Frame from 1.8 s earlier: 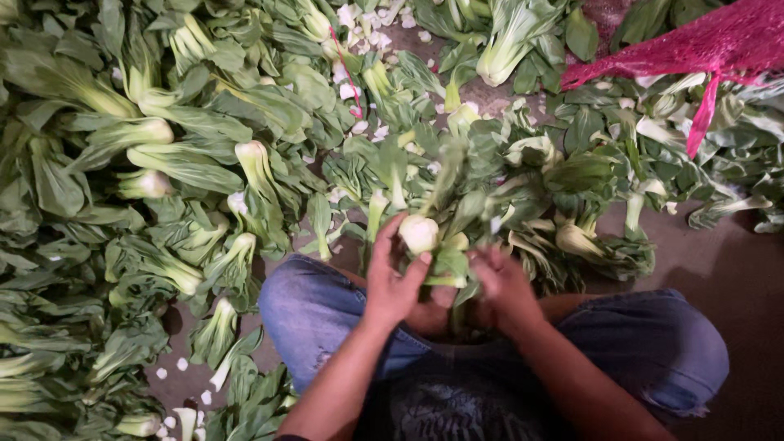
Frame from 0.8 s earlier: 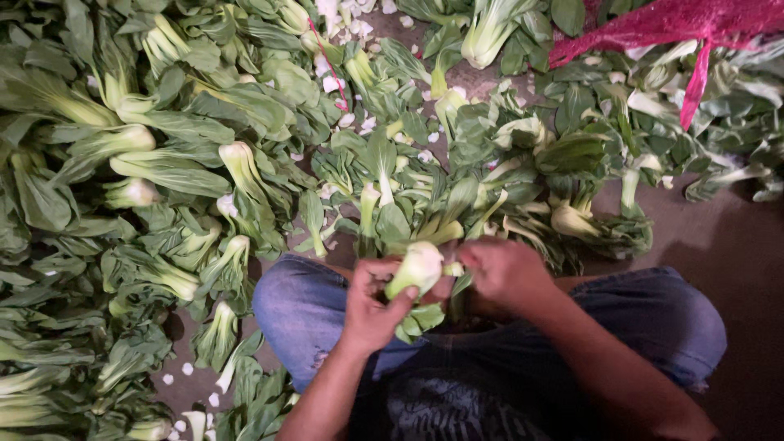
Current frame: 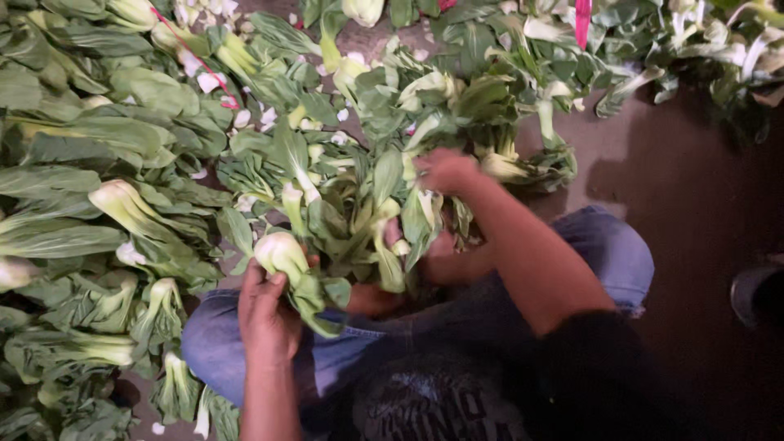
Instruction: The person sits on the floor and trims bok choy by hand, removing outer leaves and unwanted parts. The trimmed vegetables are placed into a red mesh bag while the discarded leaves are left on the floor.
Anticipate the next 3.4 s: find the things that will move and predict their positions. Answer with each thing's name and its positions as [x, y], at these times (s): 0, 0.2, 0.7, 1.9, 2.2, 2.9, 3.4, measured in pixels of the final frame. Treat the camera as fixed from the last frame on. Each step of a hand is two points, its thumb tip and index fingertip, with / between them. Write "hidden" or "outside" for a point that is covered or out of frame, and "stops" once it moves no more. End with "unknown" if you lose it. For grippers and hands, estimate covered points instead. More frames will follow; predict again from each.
red-handled knife: hidden hidden hidden hidden hidden [369, 244] [409, 208]
small bok choy: [296, 276] [291, 280] [316, 282] [299, 216] [268, 255] [305, 297] [309, 290]
large bok choy: hidden hidden hidden [393, 183] [289, 206] [329, 249] [336, 245]
left hand: [284, 278]/[277, 242] [269, 293]/[273, 247] [305, 273]/[304, 244] [322, 197]/[299, 180] [300, 231]/[231, 215] [328, 285]/[287, 264] [341, 276]/[291, 248]
right hand: [410, 186]/[410, 164] [445, 164]/[443, 153] [414, 158]/[430, 155] [428, 200]/[428, 198] [463, 186]/[462, 167] [383, 235]/[373, 216] [398, 205]/[376, 181]

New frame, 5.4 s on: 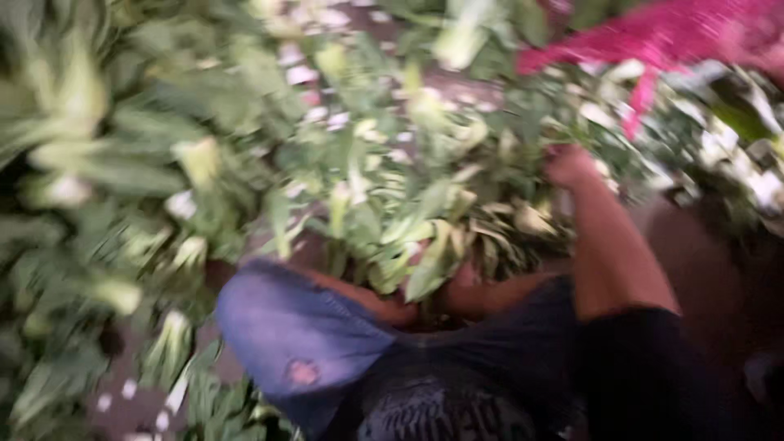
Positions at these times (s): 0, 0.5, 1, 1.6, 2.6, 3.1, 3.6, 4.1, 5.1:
red-handled knife: hidden hidden [489, 196] [446, 251] hidden hidden hidden [474, 228] [460, 289]
round-based bok choy: [537, 220] [549, 218] [476, 216] [443, 250] [421, 300] hidden hidden hidden hidden
long-leaved bok choy: [570, 179] [570, 179] [570, 179] [570, 179] [553, 188] [549, 190] [475, 177] [391, 229] [441, 285]
right hand: [533, 163]/[539, 154] [523, 221]/[549, 204] [484, 234]/[471, 209] [455, 250]/[452, 224] [511, 182]/[521, 173] [534, 188]/[549, 169] [500, 193]/[512, 182] [480, 226]/[473, 209] [470, 281]/[474, 270]

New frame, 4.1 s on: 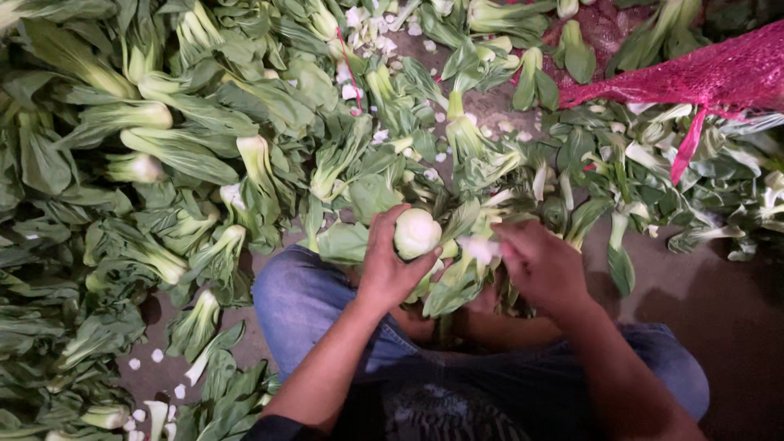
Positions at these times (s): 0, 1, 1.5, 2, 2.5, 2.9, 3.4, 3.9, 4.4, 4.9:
red-handled knife: [492, 247] [470, 307] [501, 260] [521, 234] [539, 211] [617, 214] [577, 227] [535, 229] [506, 251] [475, 260]
long-leaved bok choy: [404, 233] [439, 299] [438, 285] [478, 256] [397, 258] hidden hidden hidden hidden hidden
pale bok choy: hidden hidden hidden hidden hidden [425, 249] [449, 252] [472, 231] [474, 241] [457, 259]
left hand: [436, 252]/[407, 207] [435, 337]/[447, 278] [446, 318]/[443, 265] [436, 237]/[441, 230] [357, 217]/[375, 204] [385, 151]/[385, 146] [445, 254]/[414, 240] [440, 253]/[428, 218] [465, 256]/[455, 211] [459, 272]/[445, 230]
right hand: [499, 246]/[494, 229] [482, 301]/[488, 290] [502, 270]/[500, 252] [513, 260]/[515, 243] [520, 231]/[520, 235] [575, 210]/[576, 193] [556, 225]/[564, 202] [523, 236]/[532, 211] [492, 256]/[488, 223] [485, 260]/[485, 233]

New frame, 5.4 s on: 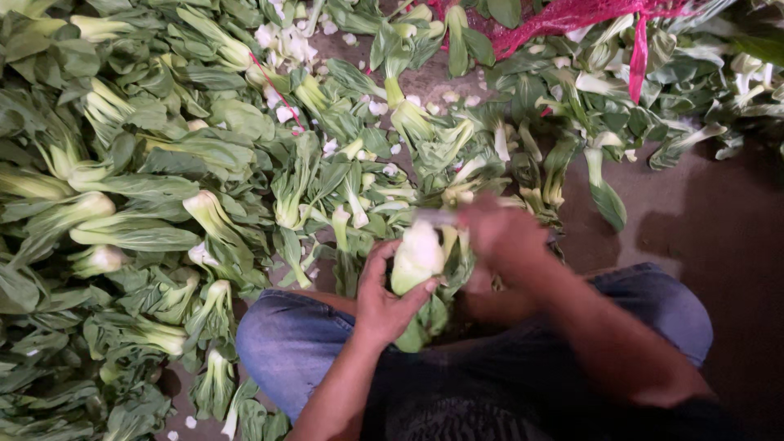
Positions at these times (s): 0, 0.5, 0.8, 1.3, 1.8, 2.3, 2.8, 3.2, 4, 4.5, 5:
red-handled knife: [447, 218] hidden hidden hidden hidden [444, 199] [425, 249] [464, 183] [528, 139] [568, 149] [500, 165]
pale bok choy: [418, 269] [443, 285] [266, 244] hidden hidden hidden hidden hidden hidden hidden hidden
thick bok choy: [425, 135] [420, 128] [417, 124] [412, 117] [419, 133] [400, 214] [407, 247] [409, 254] hidden hidden hidden
leafy bok choy: [295, 184] [295, 184] [295, 184] [295, 184] [295, 184] [295, 184] [295, 184] [295, 184] [295, 184] [299, 184] [296, 167]
left hand: [432, 280]/[406, 245] [424, 258]/[423, 250] [235, 243]/[252, 217] [333, 247]/[333, 240] [401, 197]/[393, 182] [419, 218]/[384, 175] [425, 261]/[387, 216] [430, 274]/[400, 226] [24, 211]/[44, 157] [304, 196]/[268, 194] [315, 186]/[288, 188]
right hand: [464, 224]/[467, 218] [477, 216]/[475, 202] [479, 185]/[482, 176] [421, 120]/[431, 106] [418, 135]/[421, 108] [430, 221]/[430, 179] [442, 246]/[430, 215] [478, 195]/[469, 189] [524, 157]/[528, 147] [555, 167]/[560, 153] [493, 181]/[501, 164]

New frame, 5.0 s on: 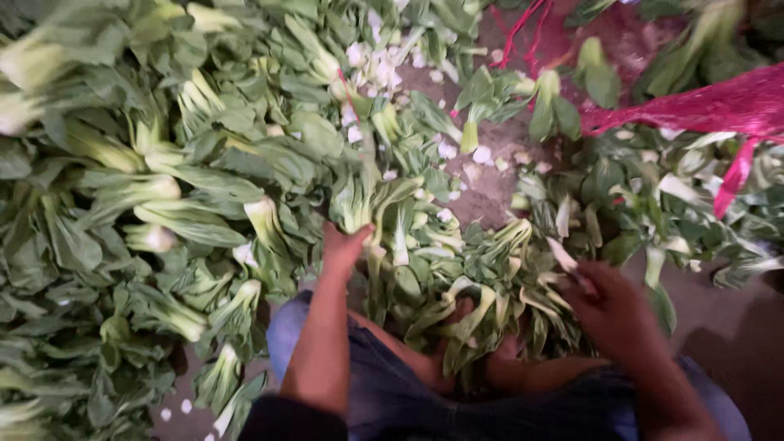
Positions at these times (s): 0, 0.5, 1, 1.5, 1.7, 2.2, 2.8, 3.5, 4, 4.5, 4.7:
red-handled knife: [576, 271] [565, 296] [553, 324] [542, 329] [536, 312] [625, 307] [636, 293] [649, 276] [620, 308] [682, 336] [679, 354]
leafy bok choy: [355, 196] [422, 226] [466, 274] [476, 300] [482, 305] [495, 302] hidden hidden hidden hidden hidden
stout bok choy: [394, 135] [394, 135] [394, 135] [394, 135] [394, 135] [394, 135] [394, 135] [450, 169] [489, 266] hidden hidden
left hand: [370, 222]/[340, 213] [469, 265]/[476, 251] [471, 264]/[502, 266] [487, 304]/[506, 293] [490, 311]/[508, 298] [499, 326]/[500, 316] [392, 136]/[380, 142] [441, 189]/[432, 156] [491, 294]/[479, 239] [399, 212]/[400, 188] [503, 250]/[497, 228]
right hand: [565, 285]/[576, 268] [496, 278]/[500, 275] [565, 331]/[567, 321] [540, 328]/[547, 303] [547, 313]/[549, 298] [594, 303]/[592, 289] [664, 326]/[666, 318] [612, 269]/[611, 255] [599, 298]/[604, 280] [654, 326]/[664, 307] [654, 337]/[664, 315]

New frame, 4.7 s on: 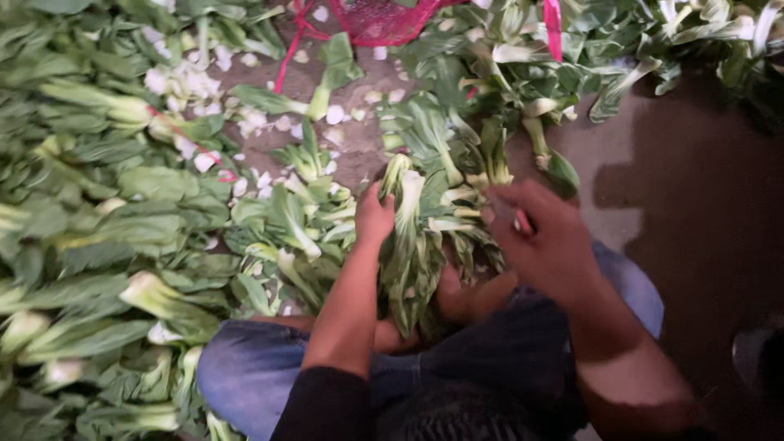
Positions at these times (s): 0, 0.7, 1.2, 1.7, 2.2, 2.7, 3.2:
red-handled knife: [514, 217] [476, 212] [435, 258] [450, 263] [437, 253] [425, 243] [413, 234]
small bok choy: [392, 181] [400, 206] [411, 257] [408, 292] [340, 273] [273, 253] [351, 274]
slender bok choy: [495, 153] [495, 153] [495, 153] [495, 153] [495, 153] [516, 135] [347, 229]
left hand: [392, 189]/[378, 172] [397, 204]/[389, 174] [410, 272]/[399, 240] [399, 295]/[394, 262] [355, 268]/[341, 244] [291, 235]/[262, 218] [366, 254]/[364, 237]
right hand: [490, 213]/[489, 189] [482, 219]/[474, 195] [446, 257]/[434, 234] [443, 283]/[425, 254] [442, 186]/[438, 184] [503, 155]/[512, 152] [396, 251]/[379, 230]

